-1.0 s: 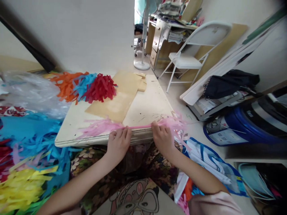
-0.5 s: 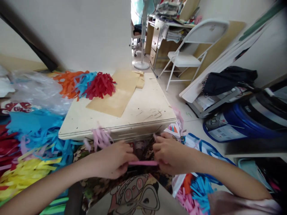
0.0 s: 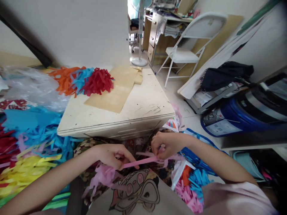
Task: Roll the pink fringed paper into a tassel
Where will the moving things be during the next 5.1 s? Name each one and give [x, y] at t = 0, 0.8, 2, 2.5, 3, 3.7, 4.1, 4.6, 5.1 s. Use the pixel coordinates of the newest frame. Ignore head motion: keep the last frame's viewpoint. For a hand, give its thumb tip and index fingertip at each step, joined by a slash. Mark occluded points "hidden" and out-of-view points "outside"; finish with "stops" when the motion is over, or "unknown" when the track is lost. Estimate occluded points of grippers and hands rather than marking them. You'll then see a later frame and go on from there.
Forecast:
pink fringed paper: [140, 162] [131, 164] [132, 146] [136, 146] [133, 143] [136, 148] [140, 156] [137, 165] [134, 166]
right hand: [158, 157]/[156, 159] [147, 159]/[144, 161] [130, 138]/[131, 135] [135, 136]/[136, 136] [133, 135]/[135, 134] [136, 145]/[137, 145] [145, 154]/[145, 156] [144, 162]/[147, 165] [127, 166]/[126, 166]

